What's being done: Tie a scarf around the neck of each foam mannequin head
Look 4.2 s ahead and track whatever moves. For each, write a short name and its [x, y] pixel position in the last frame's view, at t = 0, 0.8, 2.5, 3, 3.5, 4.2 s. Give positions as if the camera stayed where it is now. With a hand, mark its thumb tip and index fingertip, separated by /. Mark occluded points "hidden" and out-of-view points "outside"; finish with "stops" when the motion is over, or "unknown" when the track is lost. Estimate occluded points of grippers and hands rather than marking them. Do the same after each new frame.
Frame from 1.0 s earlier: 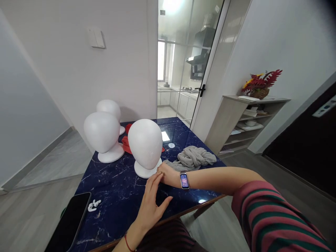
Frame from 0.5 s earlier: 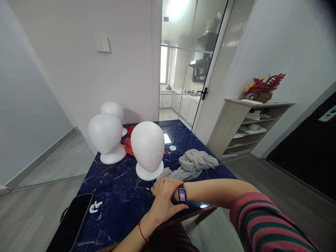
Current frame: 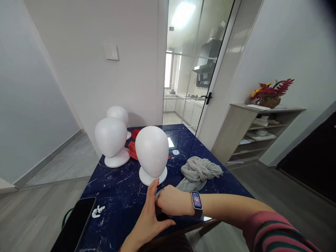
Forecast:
gray scarf: [198, 171] [158, 170] [160, 164] [159, 118] [178, 167] [172, 188]
left hand: [172, 219]/[159, 181] [98, 199]/[100, 202] [106, 195]/[116, 197] [116, 141]/[121, 133] [139, 173]/[143, 172] [149, 179]/[156, 181]
right hand: [159, 209]/[157, 204] [210, 147]/[203, 142] [200, 137]/[201, 137] [180, 117]/[178, 116] unknown

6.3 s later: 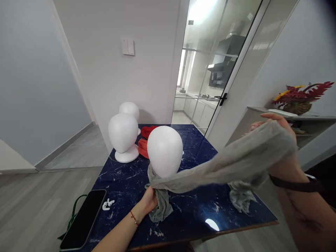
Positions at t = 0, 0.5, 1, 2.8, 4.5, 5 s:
gray scarf: [210, 172] [169, 156] [162, 193] [157, 190] [161, 193] [166, 191]
left hand: [162, 182]/[167, 180] [163, 183]/[168, 180] [160, 177]/[167, 178] [146, 187]/[139, 187] [160, 176]/[168, 183] [159, 183]/[165, 187]

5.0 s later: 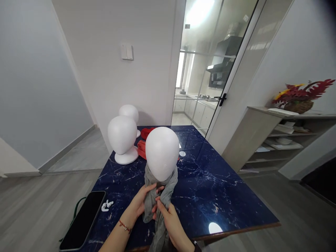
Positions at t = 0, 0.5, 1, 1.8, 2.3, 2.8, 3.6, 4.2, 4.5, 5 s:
gray scarf: [164, 192] [163, 192] [152, 196] [152, 192] [157, 192] [159, 192] [156, 194] [160, 190] [162, 188] [159, 194]
left hand: [157, 184]/[163, 188] [146, 189]/[148, 186] [149, 209]/[152, 202] [131, 197]/[132, 194] [154, 199]/[161, 192] [154, 187]/[157, 192] [143, 190]/[144, 181] [143, 189]/[144, 189] [132, 180]/[133, 181] [150, 199]/[152, 201]
right hand: [159, 198]/[155, 199] [167, 196]/[160, 195] [155, 188]/[147, 197] [154, 205]/[157, 186] [155, 205]/[157, 188] [155, 204]/[155, 191] [153, 202]/[152, 200] [161, 200]/[163, 197] [168, 193]/[169, 185] [163, 216]/[159, 198]

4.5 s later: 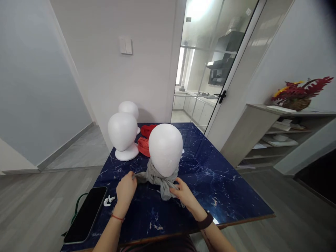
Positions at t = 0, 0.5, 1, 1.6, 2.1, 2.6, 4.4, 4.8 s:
gray scarf: [163, 183] [161, 189] [163, 190] [162, 190] [162, 190] [162, 193] hidden [186, 135]
white foam mannequin head: [165, 150] [165, 150] [165, 150] [165, 150] [166, 150] [168, 152] hidden [187, 115]
left hand: [134, 176]/[134, 176] [152, 193]/[154, 195] [158, 188]/[145, 177] [145, 163]/[149, 161] [151, 166]/[154, 163] [152, 164]/[153, 158] [157, 162]/[159, 162] [156, 162]/[158, 162]
right hand: [170, 188]/[171, 180] [165, 209]/[161, 192] [175, 173]/[176, 166] [180, 165]/[177, 167] [179, 168]/[176, 169] [176, 166]/[175, 165] unknown

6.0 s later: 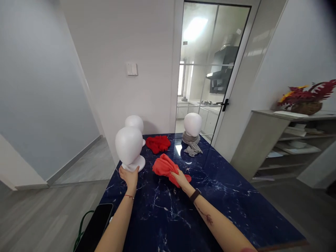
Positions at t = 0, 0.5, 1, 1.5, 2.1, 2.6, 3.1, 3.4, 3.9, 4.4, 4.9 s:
white foam mannequin head: [129, 147] [129, 147] [154, 152] [160, 160] [164, 161] stops
coral red scarf: [167, 168] [178, 172] [212, 163] [212, 170] [213, 172] [203, 185] [189, 202] [183, 206] [183, 209] [200, 209] [187, 233]
left hand: [137, 166]/[122, 164] [138, 159]/[127, 158] [159, 169]/[148, 166] [167, 179]/[154, 174] [169, 179]/[155, 171] [173, 200]/[163, 189] [174, 209]/[178, 208] [146, 202]/[152, 204] [168, 211]/[172, 205] [170, 245]/[176, 235] [165, 232]/[158, 239]
right hand: [170, 171]/[169, 169] [190, 167]/[185, 161] [216, 166]/[216, 165] [203, 167]/[206, 168] [186, 171]/[188, 167] unknown

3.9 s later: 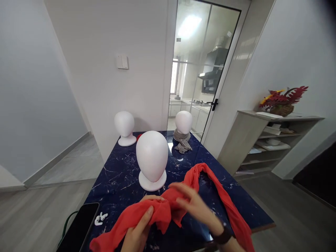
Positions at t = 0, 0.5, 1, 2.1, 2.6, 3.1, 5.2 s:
coral red scarf: [169, 204] [186, 202] [171, 226] [173, 150] [176, 150] [172, 197] [134, 226]
left hand: [153, 206]/[158, 201] [154, 240]/[161, 229] [149, 228]/[142, 235] [110, 163]/[107, 171] [128, 147]/[127, 145] [142, 183]/[143, 181] unknown
right hand: [180, 198]/[176, 182] [190, 189]/[178, 192] [178, 221]/[181, 226] [206, 144]/[198, 141] unknown

